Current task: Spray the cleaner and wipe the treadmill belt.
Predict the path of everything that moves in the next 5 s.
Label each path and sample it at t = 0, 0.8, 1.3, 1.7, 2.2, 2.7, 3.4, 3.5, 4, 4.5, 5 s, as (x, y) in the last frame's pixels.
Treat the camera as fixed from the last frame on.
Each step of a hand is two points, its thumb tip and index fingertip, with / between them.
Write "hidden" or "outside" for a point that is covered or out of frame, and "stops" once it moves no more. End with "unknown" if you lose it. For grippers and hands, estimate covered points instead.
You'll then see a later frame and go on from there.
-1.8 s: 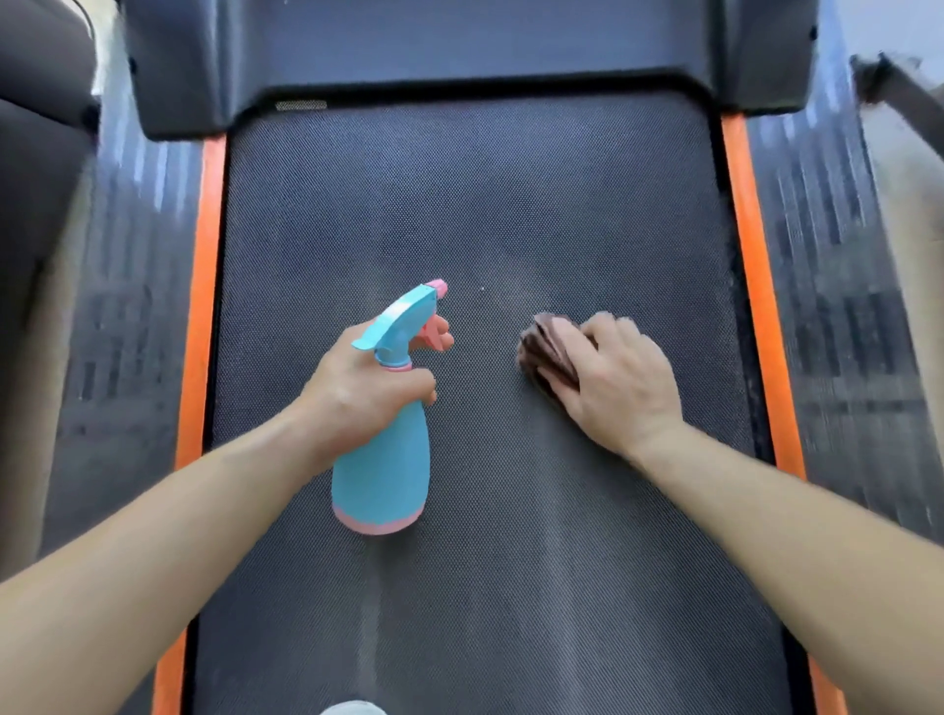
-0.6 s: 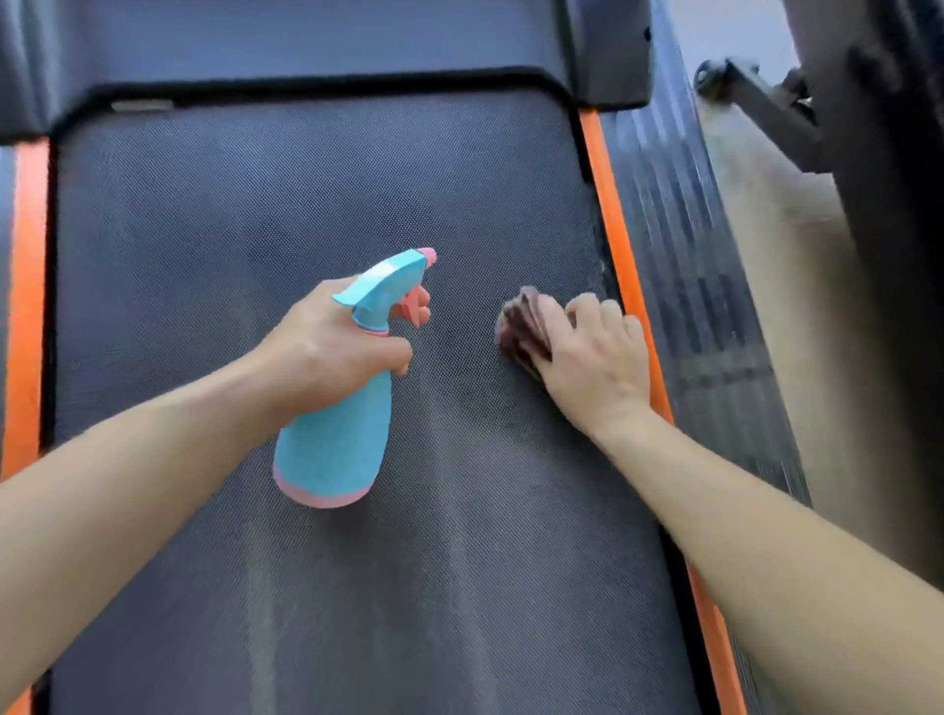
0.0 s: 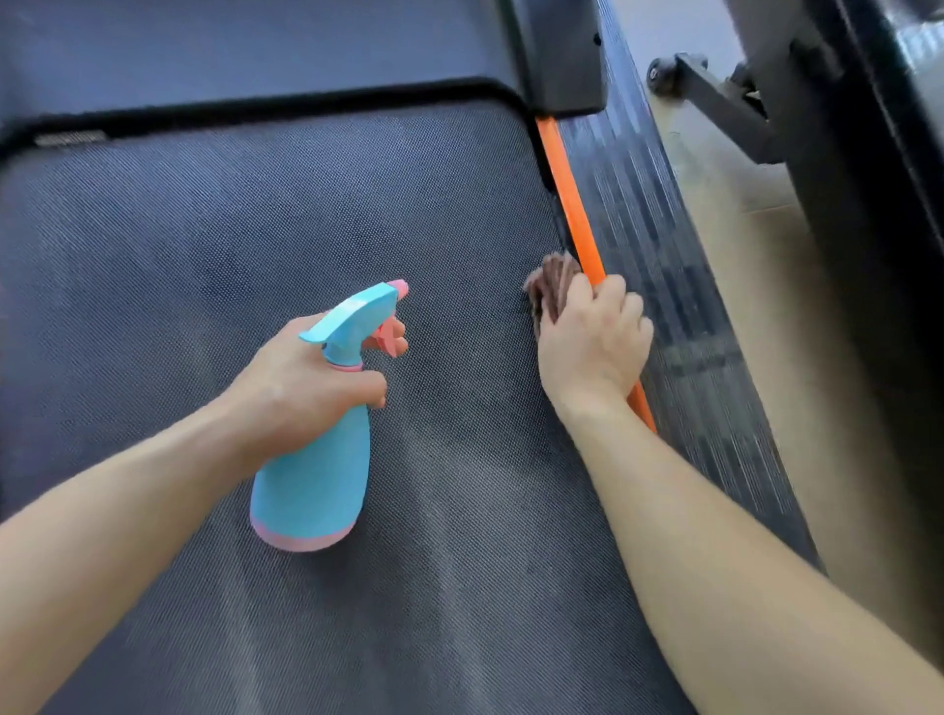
blue and pink spray bottle: (325, 442) (334, 437) (312, 445) (312, 465) (304, 469) (295, 525) (147, 684) (137, 690) (121, 614) (120, 614) (143, 581)
brown cleaning cloth: (555, 288) (565, 359) (553, 300) (552, 296) (530, 406) (467, 442) (419, 418) (412, 413) (311, 394) (291, 335) (308, 298)
left hand: (383, 394)/(410, 341) (403, 388)/(431, 322) (378, 391)/(401, 345) (379, 408)/(410, 351) (360, 417)/(391, 376) (359, 467)/(383, 405) (209, 592)/(226, 556) (196, 607)/(232, 547) (178, 534)/(193, 444) (168, 526)/(190, 440) (185, 510)/(198, 436)
right hand: (553, 307)/(581, 302) (568, 382)/(597, 374) (556, 322)/(584, 320) (552, 308)/(579, 305) (536, 439)/(563, 390) (475, 480)/(492, 419) (416, 447)/(446, 394) (406, 436)/(437, 387) (312, 432)/(328, 379) (283, 365)/(318, 315) (300, 322)/(336, 279)

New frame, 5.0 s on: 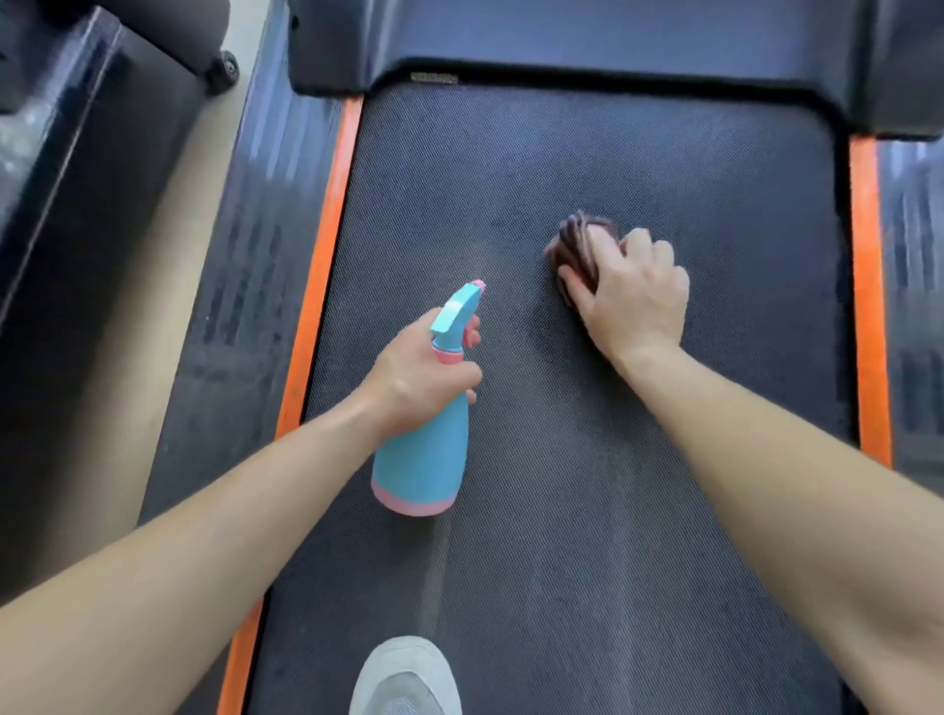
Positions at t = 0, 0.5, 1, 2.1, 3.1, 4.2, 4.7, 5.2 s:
blue and pink spray bottle: (429, 420) (393, 443) (393, 439) (426, 423) (338, 497) (279, 543) (279, 466) (313, 488)
brown cleaning cloth: (577, 249) (541, 242) (517, 239) (584, 291) (450, 244) (433, 238) (396, 305) (458, 264)
left hand: (473, 380)/(489, 329) (434, 403)/(454, 333) (432, 394)/(459, 322) (473, 388)/(504, 323) (369, 437)/(395, 362) (310, 481)/(323, 390) (307, 411)/(316, 345) (341, 431)/(359, 359)
right hand: (566, 267)/(602, 240) (528, 261)/(559, 232) (510, 251)/(534, 219) (580, 311)/(608, 280) (448, 267)/(468, 239) (423, 245)/(452, 217) (396, 315)/(404, 276) (453, 276)/(470, 240)

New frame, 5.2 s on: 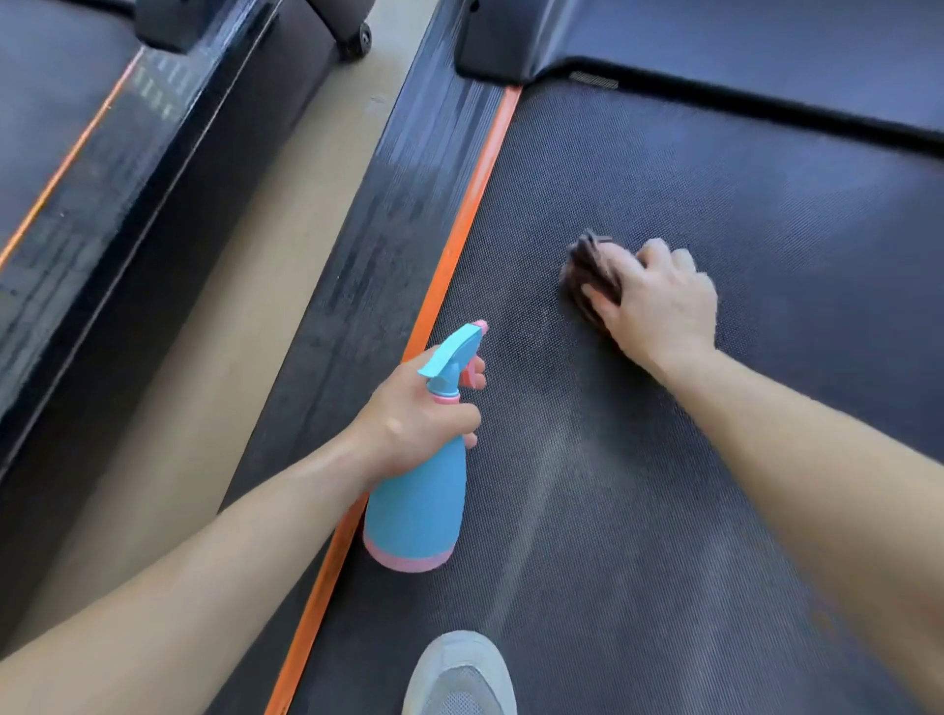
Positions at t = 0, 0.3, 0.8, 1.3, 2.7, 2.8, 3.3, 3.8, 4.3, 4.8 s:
blue and pink spray bottle: (425, 464) (428, 442) (438, 416) (432, 404) (360, 437) (365, 440) (367, 435) (369, 430) (352, 448) (355, 481)
brown cleaning cloth: (590, 270) (569, 394) (583, 361) (575, 324) (449, 388) (461, 320) (472, 385) (454, 370) (488, 351) (516, 345)
left hand: (461, 414)/(489, 347) (464, 391)/(493, 334) (483, 370)/(506, 314) (479, 357)/(508, 301) (399, 388)/(424, 338) (404, 390)/(426, 334) (400, 387)/(422, 339) (405, 381)/(427, 330) (389, 397)/(411, 345) (394, 429)/(413, 387)
right hand: (584, 281)/(606, 248) (567, 423)/(581, 377) (581, 389)/(599, 346) (570, 344)/(595, 311) (457, 414)/(460, 369) (463, 335)/(474, 297) (477, 400)/(481, 358) (457, 383)/(465, 343) (489, 366)/(496, 329) (513, 359)/(527, 322)

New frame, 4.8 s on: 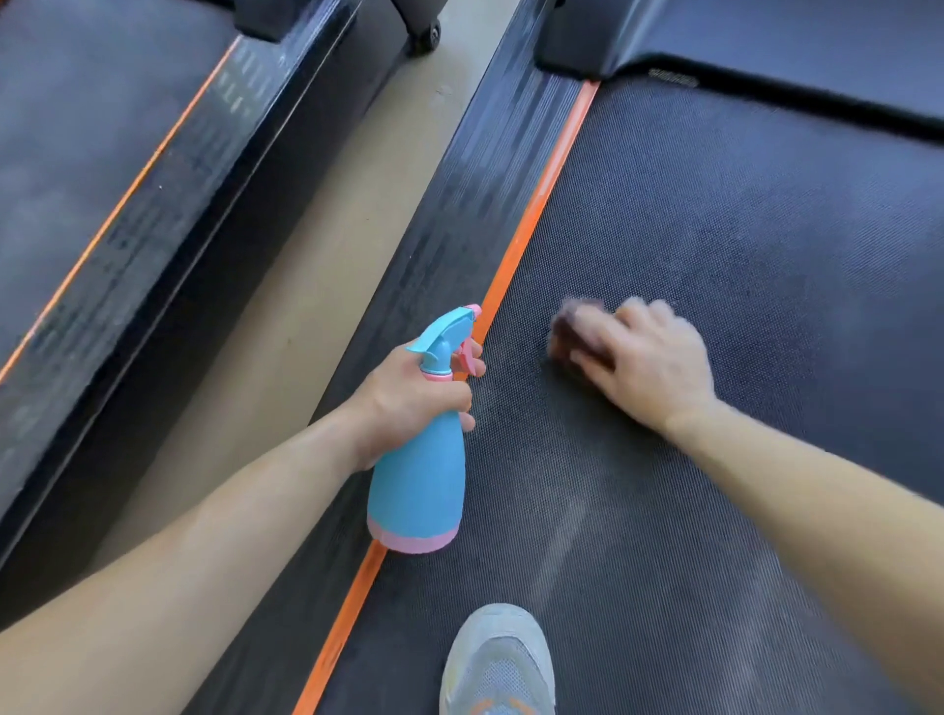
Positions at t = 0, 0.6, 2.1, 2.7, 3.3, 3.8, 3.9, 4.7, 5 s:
blue and pink spray bottle: (423, 445) (412, 448) (380, 618) (388, 624) (368, 613) (366, 605) (368, 606) (366, 586) (359, 580)
brown cleaning cloth: (577, 333) (572, 331) (520, 464) (524, 479) (483, 399) (488, 380) (488, 378) (480, 397) (477, 455)
left hand: (462, 400)/(482, 363) (453, 402)/(480, 357) (421, 567)/(435, 505) (421, 567)/(433, 529) (395, 554)/(406, 498) (399, 546)/(409, 489) (403, 549)/(413, 491) (398, 528)/(409, 468) (393, 522)/(402, 477)
right hand: (574, 346)/(589, 312) (565, 346)/(590, 309) (517, 486)/(535, 442) (521, 498)/(541, 452) (481, 417)/(496, 378) (483, 395)/(505, 363) (481, 400)/(506, 368) (477, 409)/(501, 379) (479, 464)/(497, 428)

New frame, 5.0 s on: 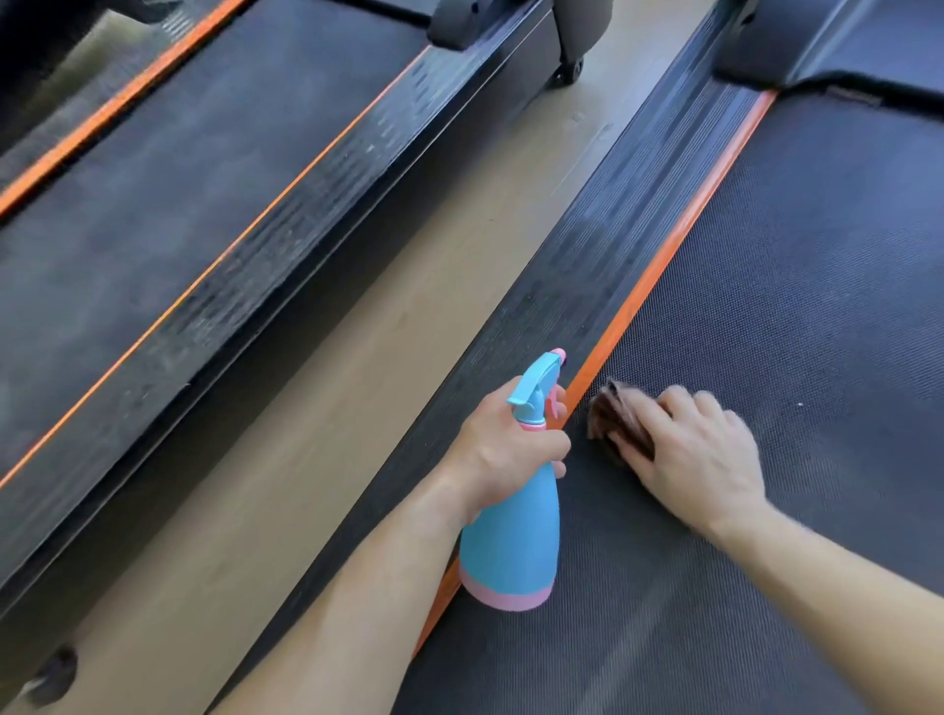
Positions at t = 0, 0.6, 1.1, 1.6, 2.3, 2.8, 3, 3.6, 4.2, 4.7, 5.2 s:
blue and pink spray bottle: (516, 495) (528, 502) (557, 523) (645, 569) (605, 596) (598, 544) (609, 549) (590, 560) (672, 561) (740, 584) (775, 614)
brown cleaning cloth: (618, 419) (654, 378) (656, 454) (763, 598) (786, 514) (679, 524) (756, 377) (752, 414) (742, 596) (789, 632) (845, 664)
left hand: (558, 444)/(570, 405) (576, 453)/(589, 395) (606, 484)/(633, 429) (725, 548)/(730, 493) (673, 567)/(697, 519) (659, 513)/(698, 438) (667, 518)/(696, 458) (649, 539)/(690, 482) (748, 546)/(788, 482) (832, 576)/(846, 519) (862, 606)/(916, 536)
right hand: (622, 426)/(642, 396) (653, 385)/(673, 355) (657, 467)/(668, 424) (757, 622)/(781, 569) (782, 535)/(809, 488) (682, 553)/(691, 495) (754, 393)/(782, 363) (748, 441)/(781, 407) (741, 626)/(756, 565) (783, 675)/(804, 608) (835, 693)/(865, 630)

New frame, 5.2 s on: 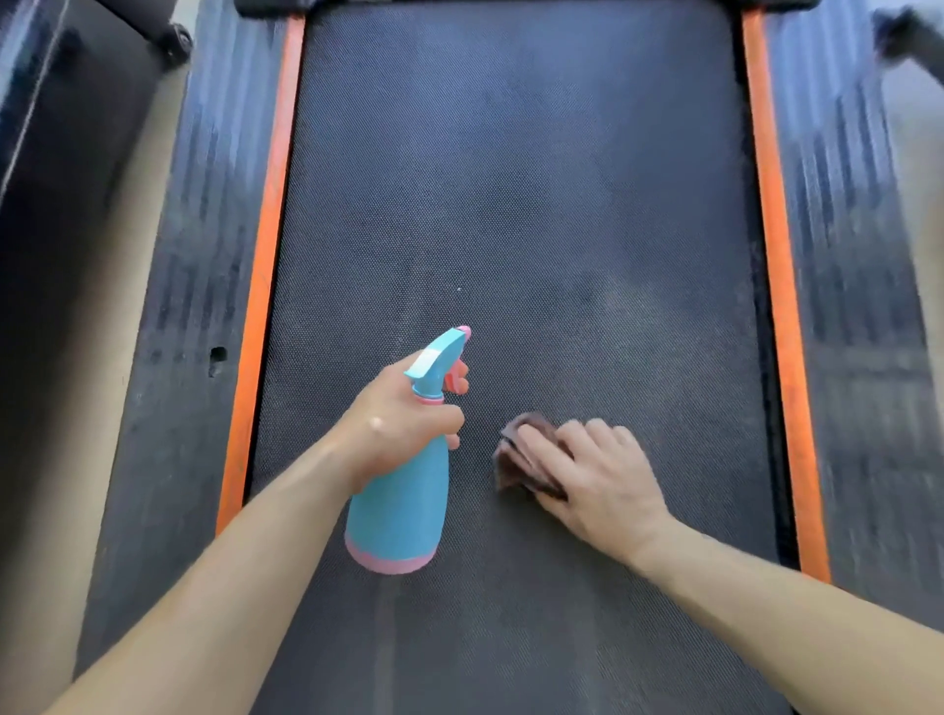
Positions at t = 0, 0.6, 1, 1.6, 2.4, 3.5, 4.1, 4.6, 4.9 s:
blue and pink spray bottle: (407, 466) (391, 472) (264, 484) (239, 524) (177, 608) (170, 608) (158, 634) (139, 633) (147, 604)
brown cleaning cloth: (527, 456) (491, 458) (409, 233) (359, 285) (305, 448) (306, 391) (306, 449) (282, 389) (275, 594)
left hand: (455, 422)/(479, 350) (439, 431)/(469, 351) (306, 439)/(314, 352) (268, 469)/(278, 385) (209, 543)/(218, 447) (199, 545)/(216, 473) (188, 566)/(203, 491) (178, 562)/(194, 496) (180, 536)/(190, 491)
right hand: (530, 478)/(528, 424) (501, 486)/(500, 434) (408, 253)/(430, 220) (364, 302)/(383, 267) (323, 471)/(318, 418) (324, 413)/(319, 364) (317, 472)/(315, 419) (289, 410)/(301, 370) (292, 606)/(270, 559)

